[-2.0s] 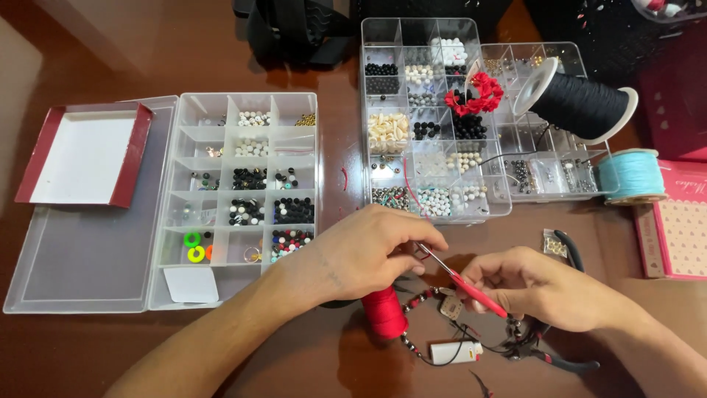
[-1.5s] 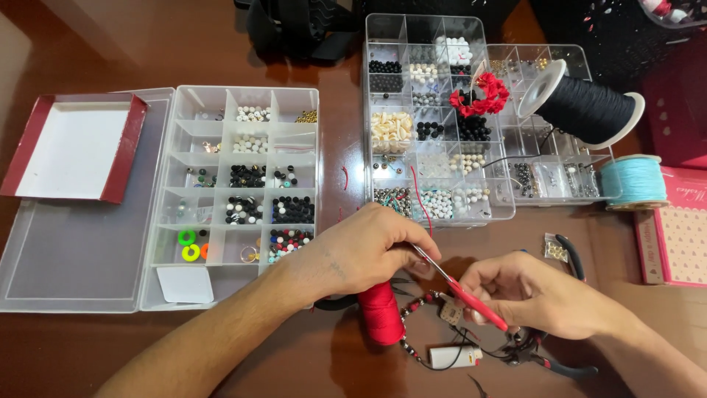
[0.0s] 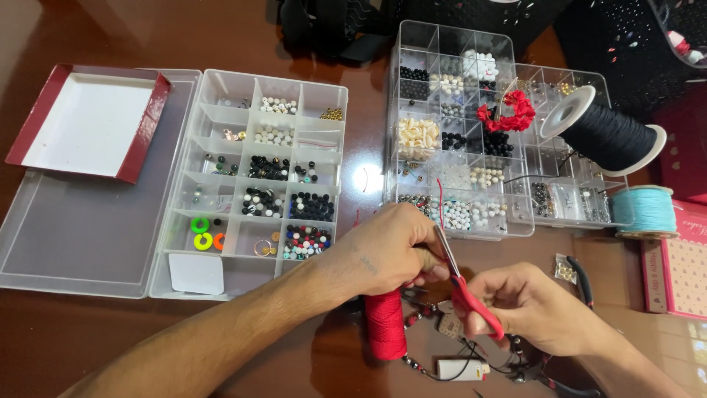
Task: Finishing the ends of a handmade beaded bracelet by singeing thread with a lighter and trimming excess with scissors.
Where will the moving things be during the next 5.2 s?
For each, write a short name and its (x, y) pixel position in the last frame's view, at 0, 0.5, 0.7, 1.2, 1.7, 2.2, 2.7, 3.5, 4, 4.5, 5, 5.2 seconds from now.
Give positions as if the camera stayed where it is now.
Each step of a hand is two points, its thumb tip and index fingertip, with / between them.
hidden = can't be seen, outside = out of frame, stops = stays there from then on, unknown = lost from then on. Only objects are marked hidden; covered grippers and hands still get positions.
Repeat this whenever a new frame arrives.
red-handled scissors: (462, 287) (480, 283) (611, 249) (688, 347) outside outside stops
red thread spool: (384, 323) (384, 323) (384, 323) (384, 323) (387, 298) (341, 205) stops
beaded bracelet with black cord: (442, 326) (442, 326) (442, 326) (442, 326) (442, 326) (448, 319) (474, 316) (588, 288) (544, 272) (531, 275) (531, 268) (526, 262)
short piece of red thread: hidden (458, 264) (467, 262) (529, 288) (529, 288) hidden hidden hidden hidden hidden hidden hidden
left hand: (443, 270)/(450, 276) (448, 266)/(455, 276) (456, 270)/(466, 266) (472, 292)/(484, 250) (414, 345)/(432, 282) outside/(459, 384) (489, 331)/(494, 329) outside (663, 243)/(634, 231) (652, 257)/(632, 256) (627, 240)/(593, 255) (626, 237)/(593, 249)
right hand: (460, 325)/(468, 329) (477, 309)/(474, 305) (608, 264)/(581, 243) (692, 357)/(681, 341) (667, 372)/(659, 355) (513, 373)/(525, 381) (584, 300)/(581, 301) outside/(686, 262) (688, 272)/(640, 264) (689, 276)/(648, 262) (660, 262)/(616, 258) (613, 248)/(601, 252)

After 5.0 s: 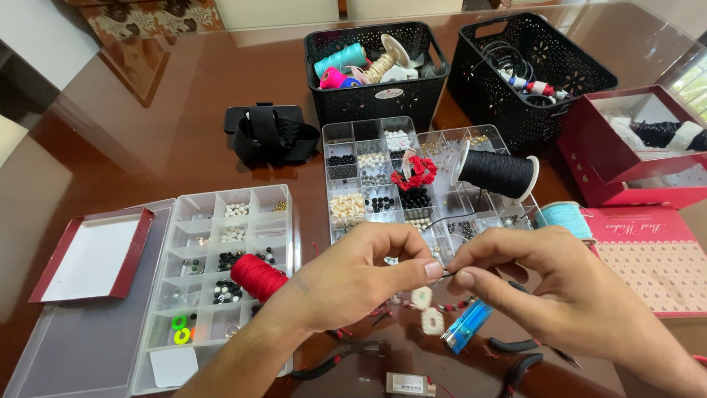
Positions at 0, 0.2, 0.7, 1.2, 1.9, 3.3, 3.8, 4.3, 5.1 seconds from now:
beaded bracelet with black cord: (433, 303) (434, 298) (426, 279) (443, 282) (452, 286) (438, 257) (447, 261) (447, 246) (427, 241)
left hand: (441, 266)/(424, 283) (439, 264)/(421, 278) (426, 256)/(406, 268) (428, 271)/(405, 282) (453, 286)/(457, 284) (454, 279)/(463, 228) (457, 286)/(472, 225) (455, 286)/(468, 217) (435, 286)/(449, 209)
right hand: (460, 277)/(445, 281) (457, 273)/(456, 278) (455, 266)/(462, 275) (477, 261)/(477, 260) (476, 278)/(470, 276) (480, 248)/(466, 250) (455, 255)/(449, 274) (450, 254)/(454, 288) (448, 251)/(440, 259)

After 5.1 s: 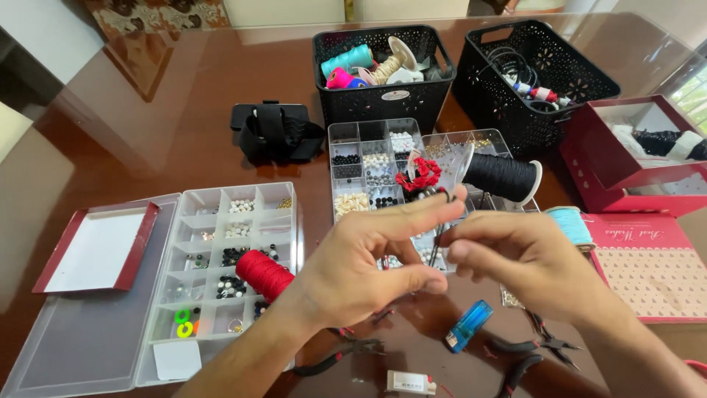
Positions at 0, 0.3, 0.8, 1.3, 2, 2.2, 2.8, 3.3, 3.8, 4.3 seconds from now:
beaded bracelet with black cord: (435, 240) (453, 253) (450, 264) (435, 235) (410, 222) (410, 226) (447, 257) (455, 247) (449, 242) (444, 254)
short piece of red thread: hidden hidden hidden hidden hidden hidden hidden (450, 270) (481, 240) (449, 252)
left hand: (443, 283)/(459, 208) (455, 291)/(478, 223) (457, 301)/(484, 228) (448, 282)/(459, 194) (422, 267)/(442, 181) (424, 274)/(440, 182) (452, 302)/(481, 219) (439, 280)/(479, 216) (443, 281)/(473, 206) (453, 296)/(471, 205)
right hand: (455, 250)/(447, 258) (458, 250)/(461, 278) (456, 254)/(439, 258) (447, 266)/(446, 262) (408, 285)/(416, 298) (414, 269)/(424, 289) (469, 240)/(463, 244) (444, 291)/(442, 266) (460, 242)/(461, 270) (470, 250)/(467, 243)

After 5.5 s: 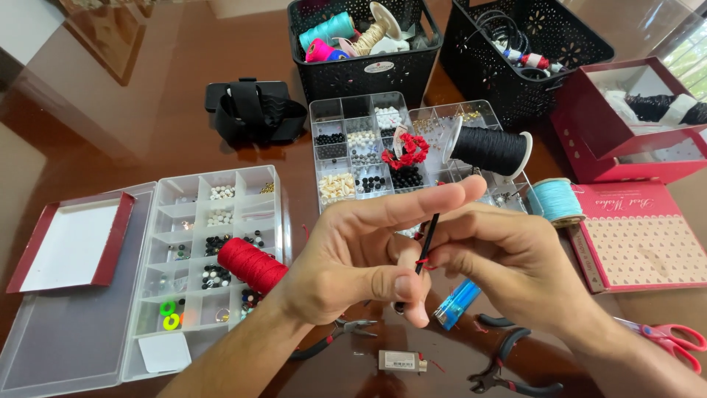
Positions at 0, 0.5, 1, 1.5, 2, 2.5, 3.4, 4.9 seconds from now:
left hand: (423, 291)/(456, 195) (422, 280)/(452, 189) (418, 273)/(449, 185) (422, 277)/(453, 188) (420, 281)/(452, 189) (421, 280)/(451, 187) (424, 276)/(452, 187) (423, 275)/(452, 187)
right hand: (435, 252)/(434, 257) (448, 251)/(441, 236) (442, 270)/(424, 267) (430, 275)/(428, 271) (433, 279)/(437, 262) (429, 281)/(427, 266) (442, 263)/(439, 265) (446, 287)/(446, 264)

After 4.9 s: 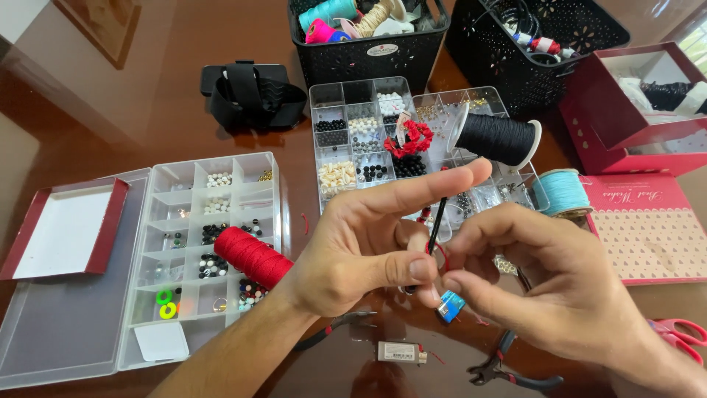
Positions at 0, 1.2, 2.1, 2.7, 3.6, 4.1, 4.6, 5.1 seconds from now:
beaded bracelet with black cord: (435, 230) (444, 234) (446, 240) (445, 237) (446, 238) (441, 236) stops
left hand: (434, 270)/(466, 176) (438, 274)/(473, 186) (433, 283)/(478, 191) (434, 283)/(479, 191) (438, 283)/(481, 194) (431, 279)/(475, 187) stops
right hand: (454, 281)/(454, 257) (450, 281)/(439, 263) (459, 244)/(456, 251) (452, 270)/(457, 236) (451, 265)/(469, 260) (468, 252)/(460, 271) (464, 266)/(444, 263) (453, 274)/(450, 265)

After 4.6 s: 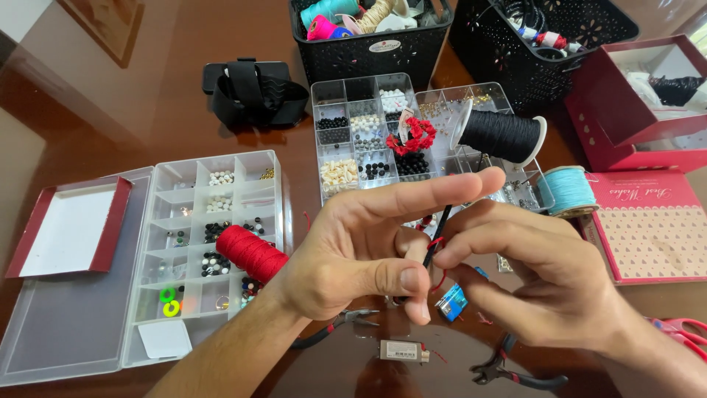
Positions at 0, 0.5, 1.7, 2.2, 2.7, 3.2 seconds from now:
right hand: (464, 266)/(443, 263) (452, 275)/(449, 265) (461, 259)/(455, 254) (468, 238)/(456, 252) (457, 242)/(452, 263) (460, 244)/(455, 244)

